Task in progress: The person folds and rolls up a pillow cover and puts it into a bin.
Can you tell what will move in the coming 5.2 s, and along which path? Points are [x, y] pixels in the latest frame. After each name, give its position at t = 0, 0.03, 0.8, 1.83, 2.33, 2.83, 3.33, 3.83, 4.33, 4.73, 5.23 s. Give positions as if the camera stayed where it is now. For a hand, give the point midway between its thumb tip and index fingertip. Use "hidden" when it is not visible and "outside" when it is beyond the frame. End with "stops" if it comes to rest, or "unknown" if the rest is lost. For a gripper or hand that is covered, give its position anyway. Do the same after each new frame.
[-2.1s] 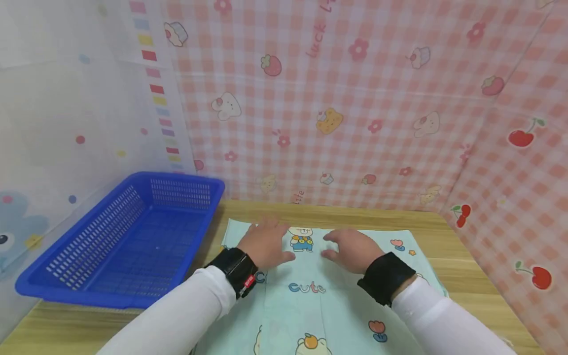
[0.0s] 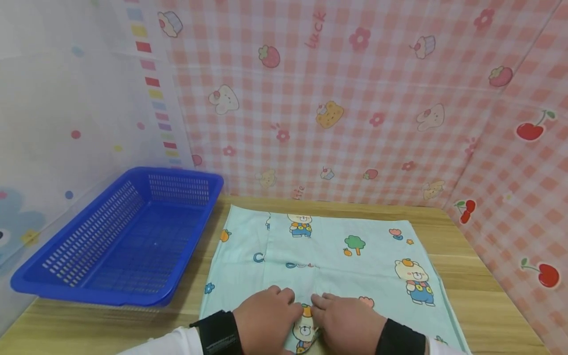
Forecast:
mint green cartoon-print pillow cover: [324, 269] [324, 269] [325, 270] [330, 272] [336, 273] [342, 272] [346, 270] [348, 276] [351, 274] stops
left hand: [297, 328] [297, 328] [254, 325] [209, 308] [210, 302] [215, 296] [221, 278] [219, 268] [221, 260] [221, 256] [220, 245]
right hand: [310, 319] [310, 318] [353, 328] [443, 340] [467, 343] [478, 330] [484, 300] [490, 283] [493, 270] [492, 265] [485, 255]

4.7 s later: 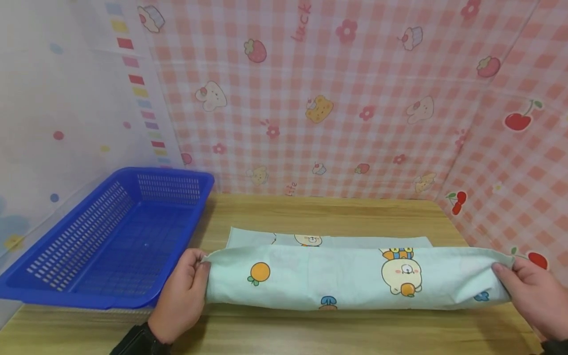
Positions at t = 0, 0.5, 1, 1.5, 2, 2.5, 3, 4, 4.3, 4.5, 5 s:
left hand: [212, 255] [211, 244] [221, 238] [226, 232] [230, 231] [231, 235] [231, 243] [229, 252] [227, 251] [229, 250] [248, 272]
right hand: [482, 256] [475, 246] [462, 237] [451, 239] [442, 239] [440, 243] [436, 255] [441, 268] unknown

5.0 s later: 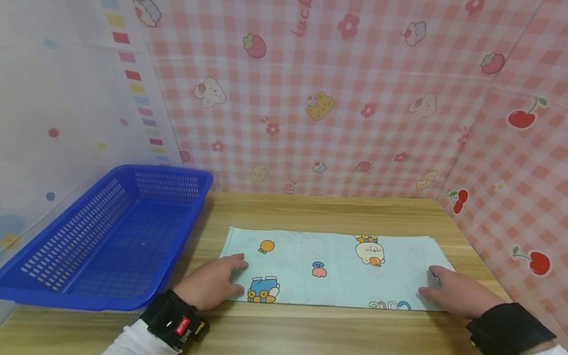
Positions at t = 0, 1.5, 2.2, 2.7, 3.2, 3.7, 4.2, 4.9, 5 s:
mint green cartoon-print pillow cover: [338, 270] [334, 258] [334, 256] [335, 255] stops
left hand: [248, 271] [250, 278] [252, 283] [253, 283] [250, 260] [235, 239] stops

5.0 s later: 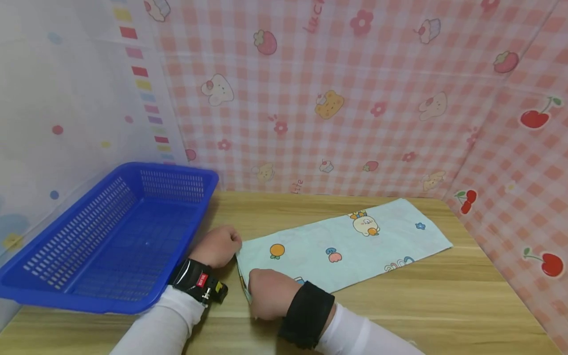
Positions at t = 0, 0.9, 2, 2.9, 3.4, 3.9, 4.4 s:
left hand: [239, 242] [243, 243] [243, 245] [244, 251] [249, 244] [250, 249] [249, 251]
right hand: [257, 295] [259, 299] [254, 301] [258, 305] [260, 304] [266, 309] [269, 308]

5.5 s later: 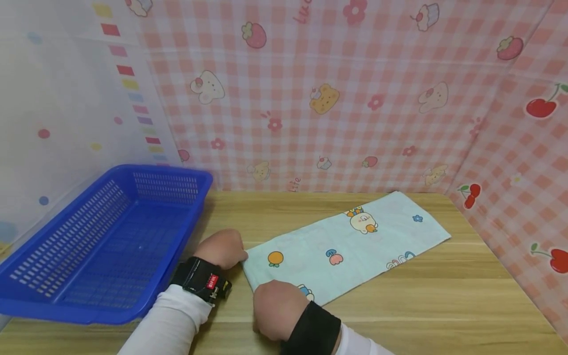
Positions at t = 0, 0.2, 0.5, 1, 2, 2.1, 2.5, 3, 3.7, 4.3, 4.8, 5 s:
left hand: [241, 255] [241, 254] [246, 250] [245, 253] [247, 253] [249, 254] [245, 256] [250, 244] [251, 248] [249, 247] [254, 251] [253, 250]
right hand: [264, 313] [267, 310] [266, 311] [263, 309] [268, 305] [268, 307] [271, 302] [275, 298] stops

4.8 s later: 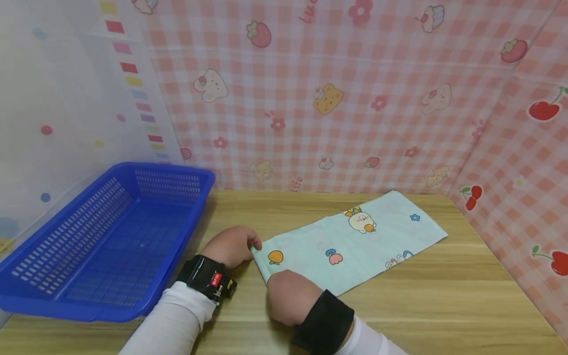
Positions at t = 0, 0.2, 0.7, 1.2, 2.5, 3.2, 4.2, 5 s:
right hand: [277, 299] [279, 299] [282, 298] [284, 300] [292, 304] [289, 308] [295, 301] [294, 305]

